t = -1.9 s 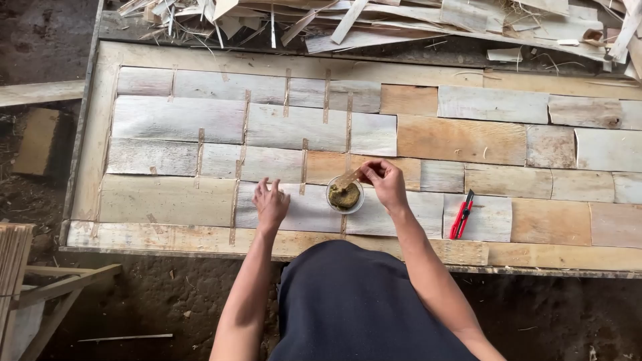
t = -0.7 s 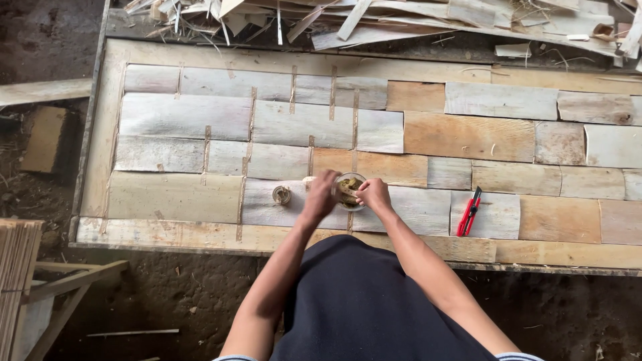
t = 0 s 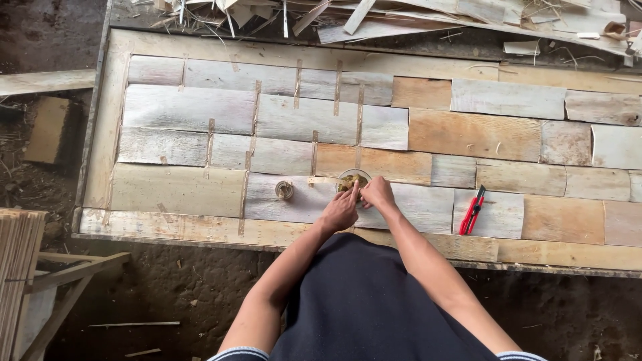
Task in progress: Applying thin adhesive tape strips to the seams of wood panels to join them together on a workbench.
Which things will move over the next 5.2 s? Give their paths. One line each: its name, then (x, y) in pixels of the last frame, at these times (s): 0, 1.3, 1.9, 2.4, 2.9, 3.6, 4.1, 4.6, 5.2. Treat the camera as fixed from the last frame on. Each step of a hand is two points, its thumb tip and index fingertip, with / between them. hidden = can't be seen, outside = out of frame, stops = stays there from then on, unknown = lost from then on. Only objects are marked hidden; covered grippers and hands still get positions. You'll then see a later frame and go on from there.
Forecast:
long perforated brown tape strip: (323, 182) (325, 177) (363, 194) (382, 194) (442, 176) (443, 192) (437, 174) (426, 148) (413, 135)
left hand: (355, 214)/(358, 182) (352, 214)/(357, 182) (349, 215)/(355, 184) (352, 216)/(356, 183) (383, 206)/(371, 180) (413, 194)/(421, 181) (399, 190)/(393, 179) (404, 182)/(395, 176) (403, 170)/(393, 169)
right hand: (361, 192)/(358, 198) (363, 194)/(360, 196) (378, 198)/(376, 198) (407, 196)/(404, 196) (460, 177)/(457, 181) (475, 188)/(475, 195) (485, 164)/(486, 167) (454, 114)/(457, 118) (425, 99)/(428, 102)

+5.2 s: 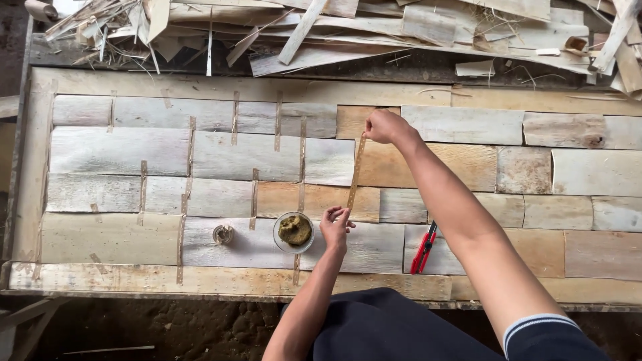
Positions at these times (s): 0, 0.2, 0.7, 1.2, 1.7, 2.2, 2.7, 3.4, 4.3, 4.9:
left hand: (349, 208)/(339, 207) (350, 205)/(341, 204) (353, 200)/(346, 201) (353, 199)/(346, 201) (353, 199)/(345, 200) (353, 199)/(346, 200) (354, 199)/(346, 200) (353, 200)/(346, 200) (353, 200)/(346, 200) (341, 193)/(344, 200)
right hand: (365, 136)/(369, 138) (359, 137)/(363, 136) (354, 136)/(359, 133) (354, 140)/(358, 133) (354, 138)/(359, 132) (354, 138)/(358, 132) (354, 133)/(358, 126) (360, 164)/(361, 168) (355, 199)/(354, 200) (354, 197)/(354, 198)

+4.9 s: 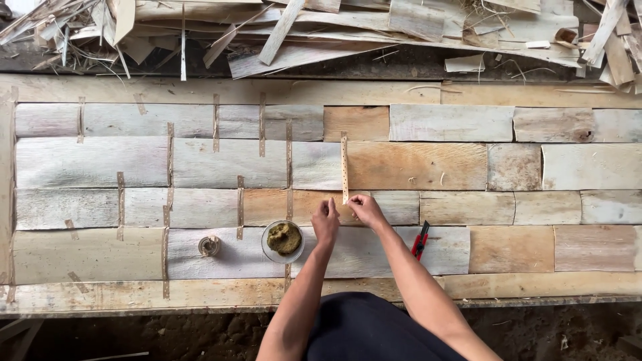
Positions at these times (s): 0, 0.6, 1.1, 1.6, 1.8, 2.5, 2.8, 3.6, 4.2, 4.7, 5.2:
left hand: (333, 199)/(337, 206) (328, 180)/(334, 162) (330, 165)/(347, 147) (330, 158)/(343, 142) (330, 159)/(343, 143) (328, 158)/(342, 142) (327, 169)/(341, 145) (330, 172)/(341, 159) (330, 186)/(340, 174) (330, 194)/(343, 182) (334, 204)/(344, 190)

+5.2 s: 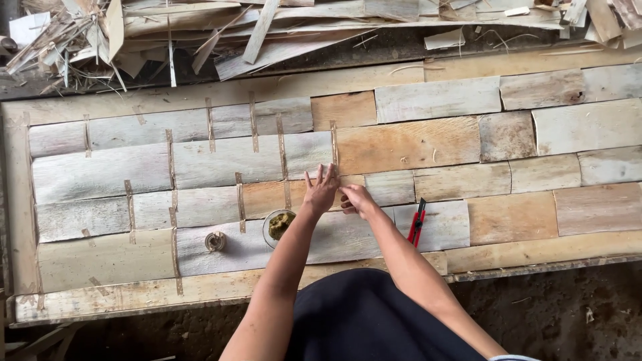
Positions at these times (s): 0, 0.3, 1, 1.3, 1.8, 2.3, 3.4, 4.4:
left hand: (331, 192)/(340, 178) (333, 189)/(338, 175) (335, 203)/(341, 183) (336, 200)/(343, 183) (336, 200)/(344, 187) (333, 203)/(343, 186) (333, 208)/(344, 187) (343, 205)/(344, 201)
right hand: (338, 188)/(340, 189) (339, 186)/(340, 192) (345, 182)/(332, 170) (347, 179)/(335, 162) (345, 166)/(336, 148) (346, 151)/(337, 131) (342, 143)/(334, 127) (370, 197)/(372, 193)

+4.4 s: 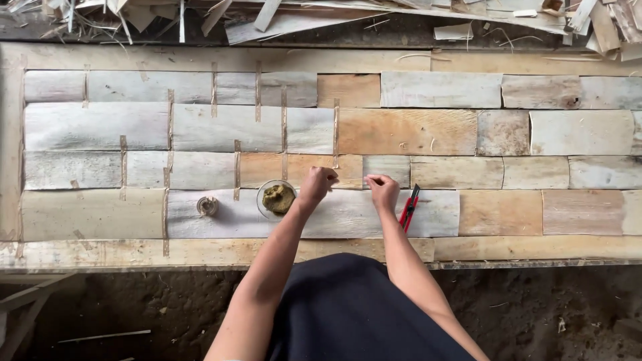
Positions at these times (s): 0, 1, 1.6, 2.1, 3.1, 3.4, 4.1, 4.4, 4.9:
small roll of brown tape: (208, 207) (208, 207) (208, 206) (217, 204) (234, 207) (234, 207) (240, 209) (238, 209) (236, 213)
left hand: (337, 183)/(339, 179) (223, 215)/(230, 202) (212, 221)/(201, 192) (226, 216)/(214, 194) (248, 217)/(242, 190) (250, 215)/(245, 193) (240, 210)/(249, 196) (245, 205)/(249, 195) (240, 212)/(251, 196)
right hand: (365, 178)/(367, 174) (315, 179)/(313, 178) (289, 198)/(291, 193) (257, 192)/(257, 191) (236, 215)/(236, 201) (238, 208)/(240, 202) (252, 192)/(251, 183) (251, 192)/(253, 176) (242, 202)/(249, 175)

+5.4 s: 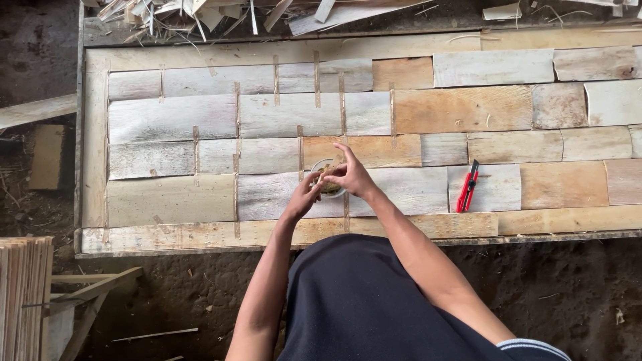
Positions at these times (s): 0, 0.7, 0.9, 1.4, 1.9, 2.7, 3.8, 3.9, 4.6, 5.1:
small roll of brown tape: (314, 188) (315, 187) (315, 185) (315, 186) (314, 186) (316, 188) hidden hidden (291, 202) hidden
short perforated brown tape strip: (330, 168) (330, 171) (331, 168) (334, 167) (335, 168) (333, 165) (312, 161) (311, 167) (311, 171) (322, 176)
left hand: (323, 182)/(324, 174) (326, 180)/(323, 177) (326, 185)/(321, 174) (324, 181)/(325, 172) (324, 180)/(326, 177) (321, 174)/(334, 171) (304, 162)/(317, 170) (307, 159)/(314, 164) (294, 165)/(292, 163) (298, 168)/(295, 156)
right hand: (321, 180)/(329, 144) (323, 182)/(326, 151) (325, 179)/(329, 152) (325, 178)/(329, 149) (325, 177)/(330, 146) (320, 178)/(329, 153) (318, 176)/(318, 169) (316, 182)/(314, 176) (332, 177)/(331, 176) (335, 182)/(333, 184)

